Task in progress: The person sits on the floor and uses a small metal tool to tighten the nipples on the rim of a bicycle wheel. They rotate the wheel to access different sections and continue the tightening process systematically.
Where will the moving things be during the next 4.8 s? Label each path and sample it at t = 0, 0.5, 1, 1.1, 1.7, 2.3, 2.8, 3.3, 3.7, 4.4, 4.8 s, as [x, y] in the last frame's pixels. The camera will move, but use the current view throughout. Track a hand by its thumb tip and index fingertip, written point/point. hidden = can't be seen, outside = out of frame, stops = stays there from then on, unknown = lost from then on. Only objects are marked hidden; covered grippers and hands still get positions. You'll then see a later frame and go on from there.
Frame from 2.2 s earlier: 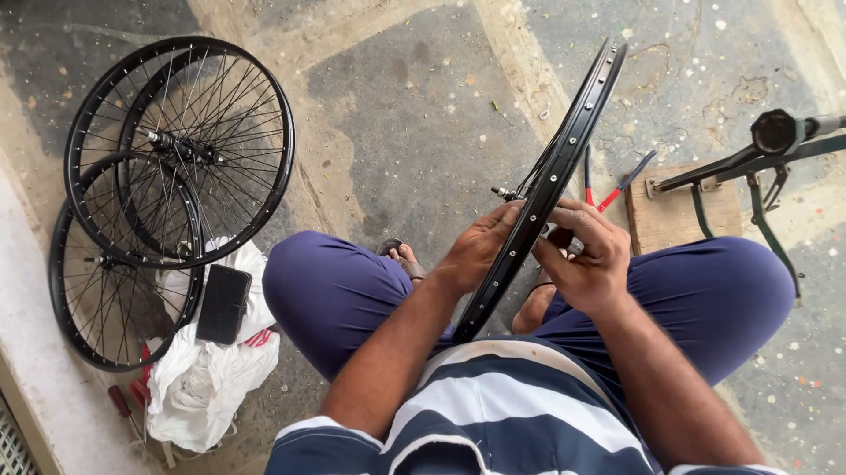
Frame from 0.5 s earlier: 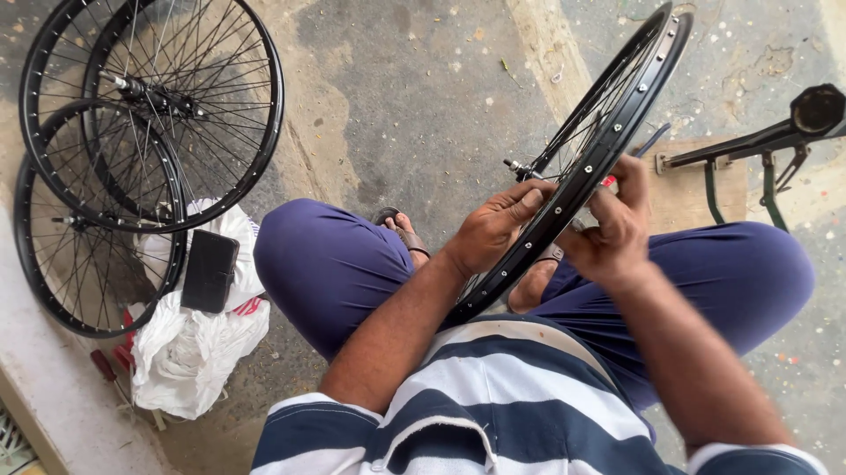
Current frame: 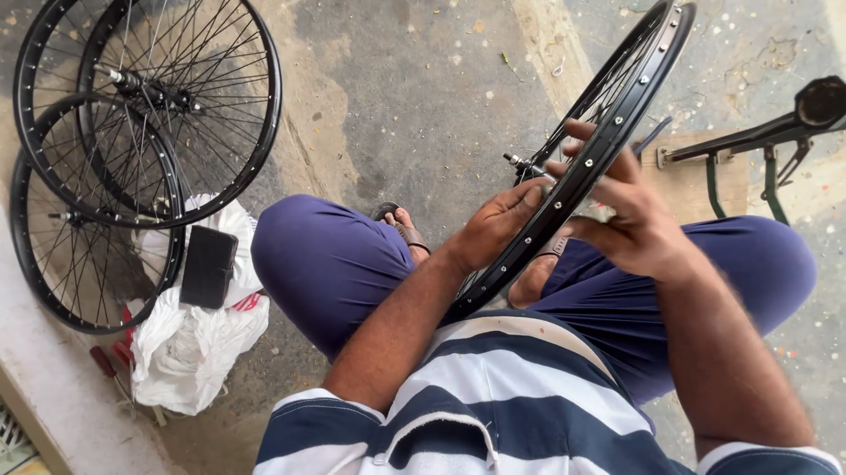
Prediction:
black bicycle wheel: [566, 166] [566, 166] [556, 164] [557, 161] [559, 149] [572, 149] [562, 145] [566, 149] stops
small metal spoke wrench: [595, 211] [577, 213] [563, 194] [580, 176] [556, 192] hidden hidden [574, 192] stops
left hand: [533, 193]/[565, 190] [526, 174]/[550, 173] [557, 208]/[554, 98] [543, 234]/[539, 131] [532, 258]/[520, 165] [561, 266]/[533, 175] [558, 260]/[534, 174] [556, 259]/[529, 173] stops
right hand: [556, 225]/[545, 187] [524, 197]/[558, 195] [567, 215]/[570, 196] [584, 195]/[591, 175] [547, 199]/[540, 168] [568, 209]/[539, 170] [529, 185]/[524, 156] [548, 197]/[547, 179] [555, 191]/[546, 164] [552, 190]/[550, 181] [541, 180]/[551, 163]

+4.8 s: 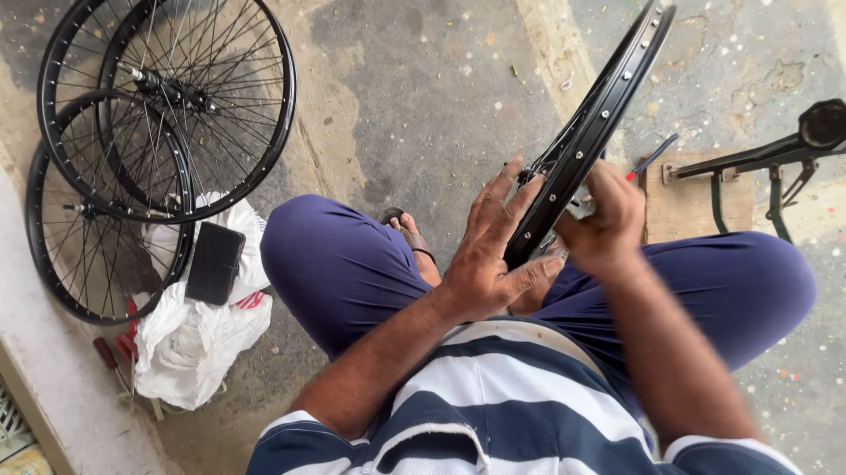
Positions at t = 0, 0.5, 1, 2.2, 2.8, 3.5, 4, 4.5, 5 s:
black bicycle wheel: [568, 164] [565, 170] [583, 166] [587, 187] [588, 184] [568, 177] [561, 168] [567, 164] [569, 164]
small metal spoke wrench: [580, 207] [578, 189] hidden [587, 236] [597, 232] hidden hidden hidden [578, 202]
left hand: [557, 268]/[532, 184] [571, 204]/[572, 93] [544, 264]/[556, 176] [541, 182]/[580, 204] [550, 194]/[580, 189] [598, 198]/[593, 93] [544, 266]/[535, 178] [549, 271]/[532, 180] [557, 270]/[536, 180]
right hand: [546, 189]/[557, 172] [583, 188]/[574, 176] [590, 201]/[576, 168] [557, 205]/[575, 202] [560, 220]/[566, 183] [581, 200]/[581, 193] [561, 210]/[559, 197] [540, 215]/[549, 186] [556, 206]/[554, 184]

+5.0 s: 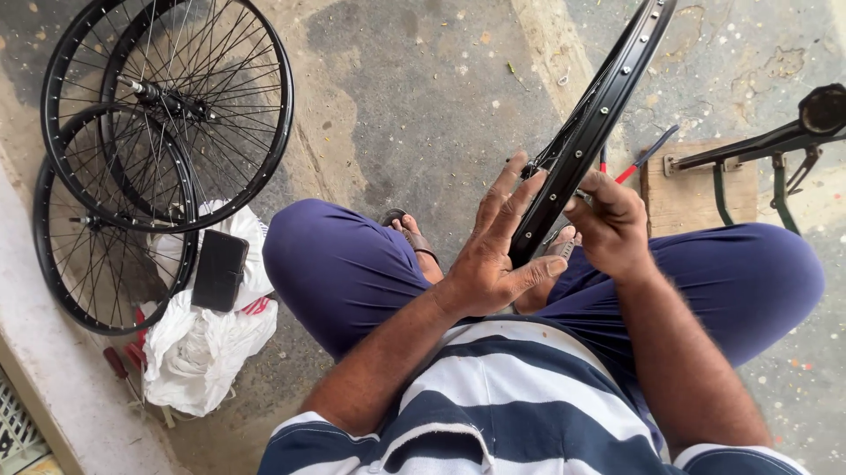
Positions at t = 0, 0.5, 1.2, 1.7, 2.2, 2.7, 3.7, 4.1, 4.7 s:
black bicycle wheel: [571, 158] [572, 157] [574, 158] [569, 161] [573, 163] [577, 162] [567, 160] [571, 160] [549, 171]
small metal spoke wrench: [582, 197] [576, 210] [576, 211] [577, 209] [578, 206] [585, 214] [578, 214] [575, 214] [575, 187]
left hand: [561, 265]/[538, 174] [562, 264]/[537, 177] [565, 266]/[538, 180] [563, 266]/[529, 181] [562, 271]/[534, 180] [563, 270]/[529, 176] [557, 267]/[521, 177] [563, 268]/[523, 181] [544, 234]/[533, 130]
right hand: [560, 201]/[557, 179] [552, 198]/[572, 191] [548, 193]/[576, 192] [564, 213]/[547, 174] [571, 211]/[568, 187] [578, 186]/[587, 196] [557, 215]/[541, 179] [532, 188]/[574, 204] [582, 207]/[586, 195]

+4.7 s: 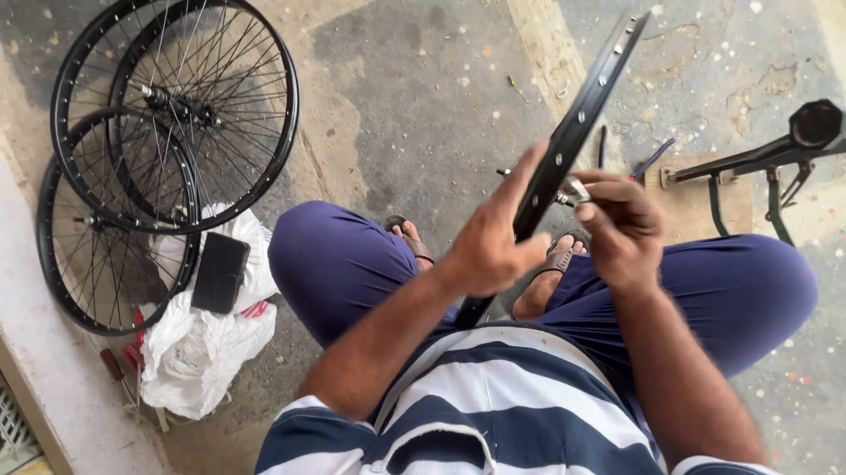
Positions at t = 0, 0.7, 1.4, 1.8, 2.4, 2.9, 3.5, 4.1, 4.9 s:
black bicycle wheel: [553, 174] [562, 165] [566, 175] [564, 172] [563, 168] [566, 172] [549, 168] [557, 157] [554, 160]
small metal spoke wrench: [576, 190] [585, 206] [576, 219] [586, 220] [595, 211] [581, 216] hidden hidden [561, 206]
left hand: [546, 236]/[538, 133] [528, 186]/[560, 167] [538, 201]/[561, 191] [539, 188]/[568, 193] [532, 188]/[568, 184] [497, 166]/[560, 197] [565, 195]/[553, 91] [532, 261]/[527, 179] [556, 257]/[526, 164]
right hand: [583, 211]/[587, 198] [559, 203]/[566, 167] [539, 191]/[570, 208] [557, 227]/[551, 179] [560, 216]/[569, 187] [528, 192]/[576, 200] [559, 220]/[561, 205] [578, 177]/[551, 172] [534, 192]/[561, 188]

